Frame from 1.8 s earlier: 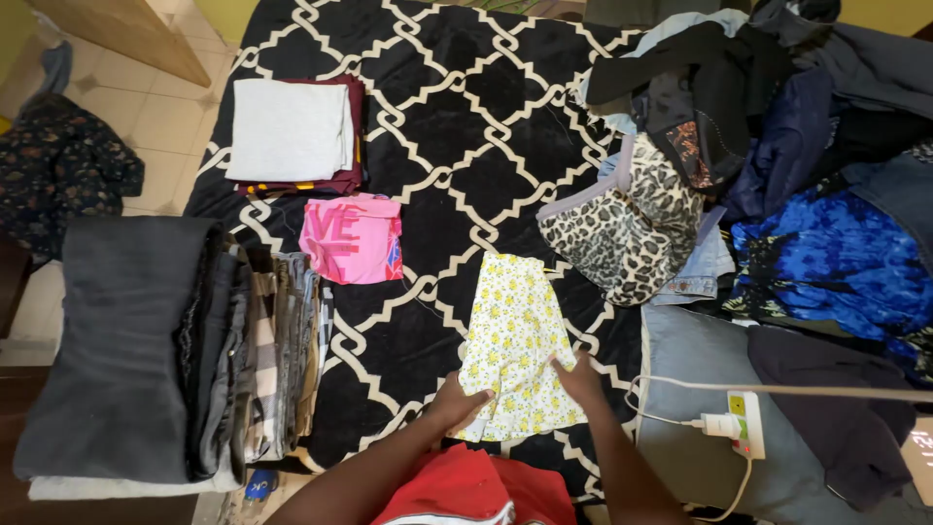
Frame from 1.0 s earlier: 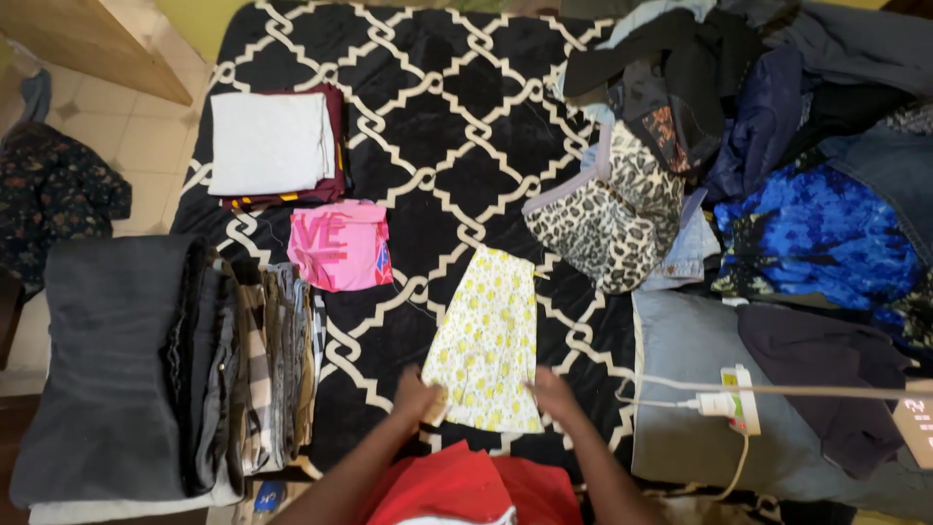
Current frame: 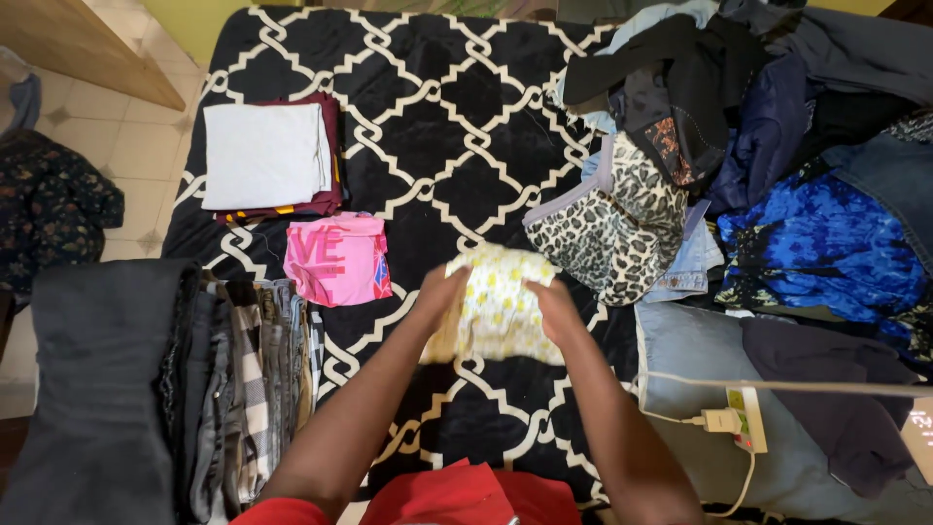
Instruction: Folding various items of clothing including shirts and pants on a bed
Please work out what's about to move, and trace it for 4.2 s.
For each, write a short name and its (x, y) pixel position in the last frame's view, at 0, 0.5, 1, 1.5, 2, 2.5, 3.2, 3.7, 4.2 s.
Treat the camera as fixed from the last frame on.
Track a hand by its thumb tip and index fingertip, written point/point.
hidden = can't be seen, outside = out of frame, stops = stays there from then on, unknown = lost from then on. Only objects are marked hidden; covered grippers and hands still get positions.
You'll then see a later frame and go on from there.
white garment with yellow floral print: (493, 303) (489, 327) (489, 335) (488, 326) (487, 325) (485, 335) (470, 351) (449, 359) (366, 297)
left hand: (475, 267)/(468, 272) (457, 382)/(447, 371) (482, 398)/(475, 360) (472, 341)/(452, 331) (460, 337)/(429, 322) (474, 343)/(472, 319) (436, 344)/(420, 339) (443, 357)/(449, 351) (349, 309)/(363, 291)
right hand: (531, 287)/(541, 283) (505, 371)/(520, 378) (497, 389)/(502, 364) (514, 325)/(535, 322) (527, 326)/(560, 328) (506, 352)/(498, 334) (504, 343)/(526, 335) (473, 345)/(472, 341) (457, 322)/(464, 304)

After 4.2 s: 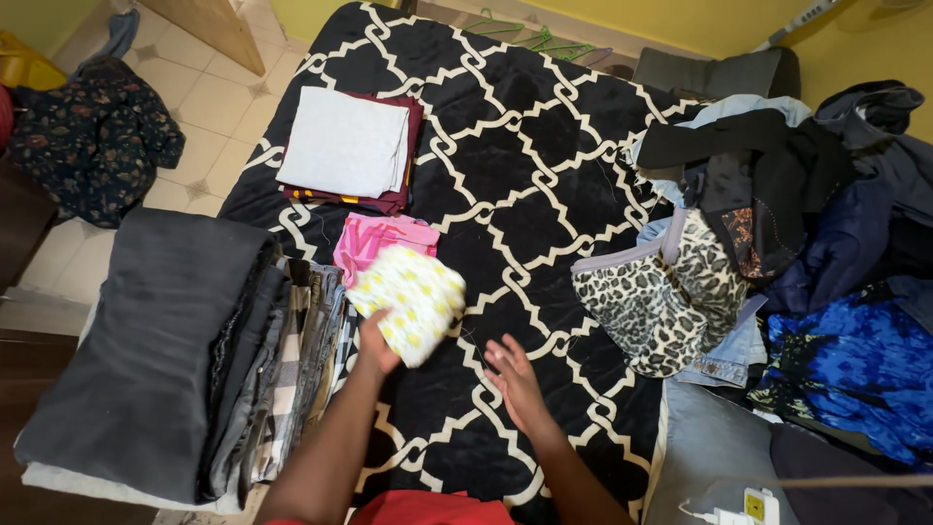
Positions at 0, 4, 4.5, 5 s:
white garment with yellow floral print: (408, 302) (392, 251) stops
dark purple T-shirt with white trim: (845, 478) (845, 478) (863, 522) (737, 524)
right hand: (499, 352)/(505, 336) outside outside outside

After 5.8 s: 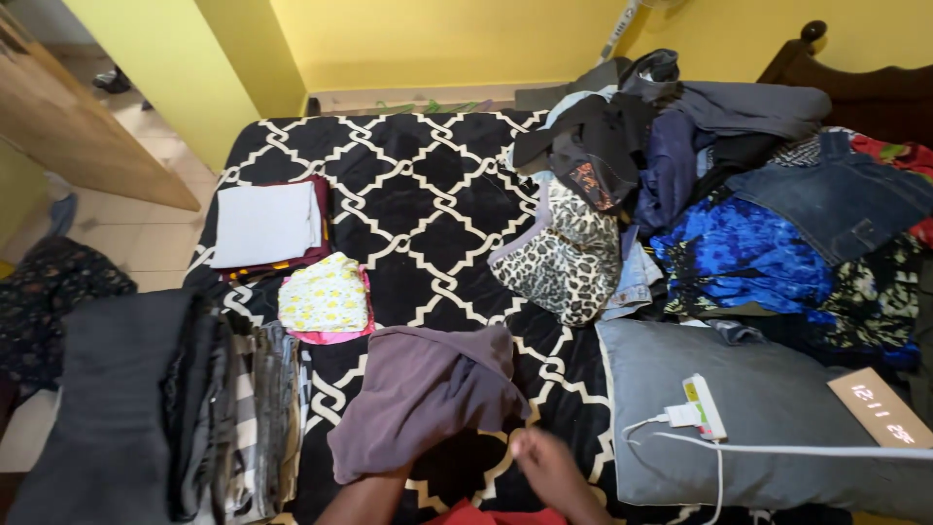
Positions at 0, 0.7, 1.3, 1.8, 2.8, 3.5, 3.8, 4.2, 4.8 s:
dark purple T-shirt with white trim: (430, 394) (418, 382) (430, 359) (440, 387) (432, 404) (433, 351) (427, 374) (431, 378) (429, 388)
left hand: (448, 376)/(452, 357) (412, 373)/(413, 359) (429, 378)/(430, 375) (423, 416)/(433, 365) (413, 433)/(431, 375) (271, 324)/(283, 304) (229, 362)/(238, 371) (349, 309)/(363, 315) (315, 354)/(324, 360)
right hand: (521, 451)/(517, 458) (554, 376)/(562, 364) (416, 403)/(423, 371) (437, 397)/(430, 410) (440, 398)/(426, 395) (574, 304)/(575, 312) (651, 308)/(630, 331) (477, 300)/(488, 305) (519, 328)/(508, 322)

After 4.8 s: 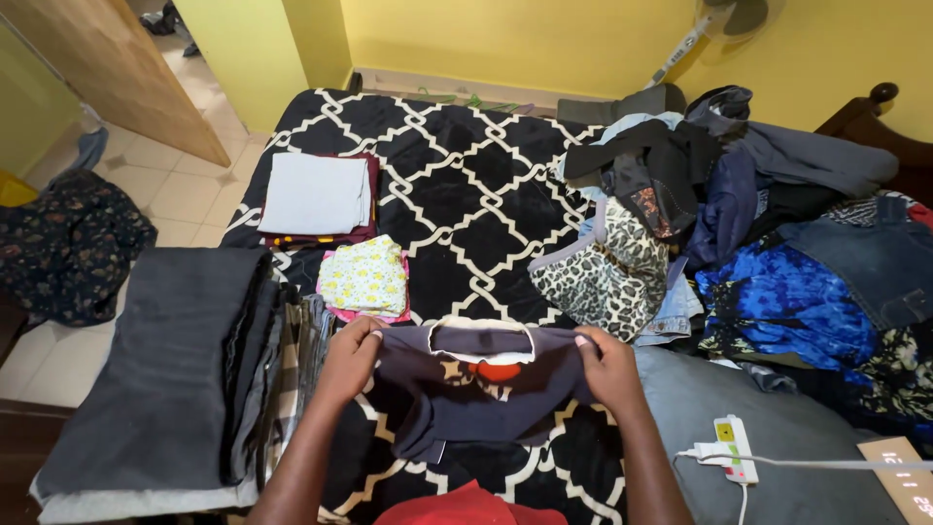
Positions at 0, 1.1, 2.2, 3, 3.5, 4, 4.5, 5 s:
dark purple T-shirt with white trim: (481, 386) (482, 386) (488, 387) (479, 413) (491, 359) (462, 344) (459, 350) (469, 311)
left hand: (378, 335)/(384, 342) (429, 319)/(420, 328) (500, 373)/(503, 364) (488, 398)/(500, 333) (491, 312)/(493, 297) (477, 281)/(472, 275) (477, 290)/(465, 288) (411, 242)/(416, 246)
right hand: (582, 342)/(570, 334) (539, 336)/(563, 350) (499, 384)/(491, 359) (529, 368)/(492, 353) (552, 342)/(547, 305) (502, 349)/(506, 339) (493, 366)/(499, 353) (620, 300)/(661, 331)

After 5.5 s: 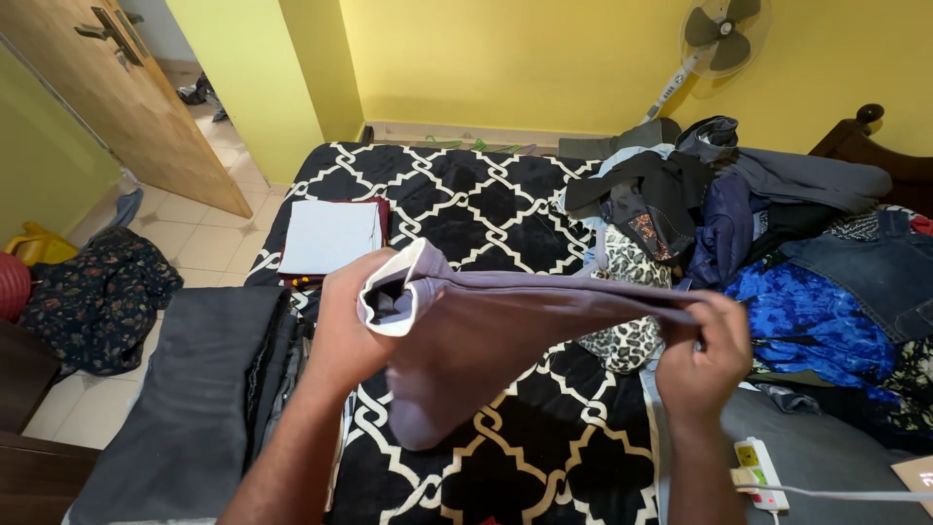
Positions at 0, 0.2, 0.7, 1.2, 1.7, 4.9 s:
dark purple T-shirt with white trim: (488, 332) (500, 325) (510, 378) (492, 319) (483, 345) (477, 361)
left hand: (430, 291)/(419, 289) (428, 291)/(423, 289) (441, 320)/(441, 320) (458, 225)/(429, 209) (448, 437)/(437, 437) (398, 483)/(400, 477)
right hand: (687, 315)/(678, 299) (721, 284)/(713, 276) (749, 291)/(757, 294) (566, 253)/(586, 241) (521, 443)/(534, 441) (513, 365)/(529, 348)

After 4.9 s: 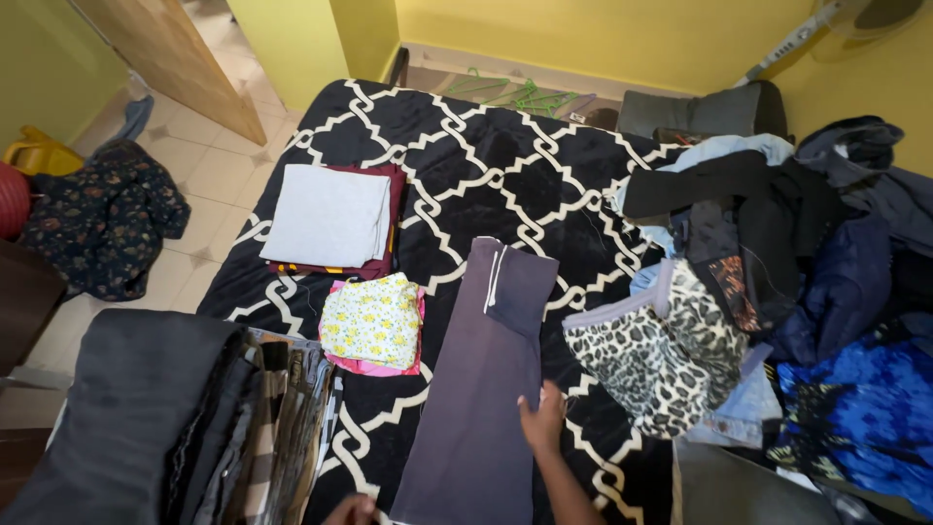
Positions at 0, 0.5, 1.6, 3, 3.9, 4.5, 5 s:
dark purple T-shirt with white trim: (481, 382) (483, 392) (485, 395) (488, 404) (481, 420) (469, 469) (470, 469)
left hand: (372, 512)/(375, 503) (426, 492)/(432, 482) (410, 428)/(403, 442) (423, 350)/(424, 358) (435, 423)/(432, 413) (428, 470)/(438, 481) (441, 491)/(448, 465)
right hand: (522, 398)/(545, 381) (515, 508)/(514, 489) (554, 470)/(550, 462) (568, 373)/(588, 377) (512, 436)/(514, 426) (503, 485)/(497, 489) (508, 486)/(497, 485)

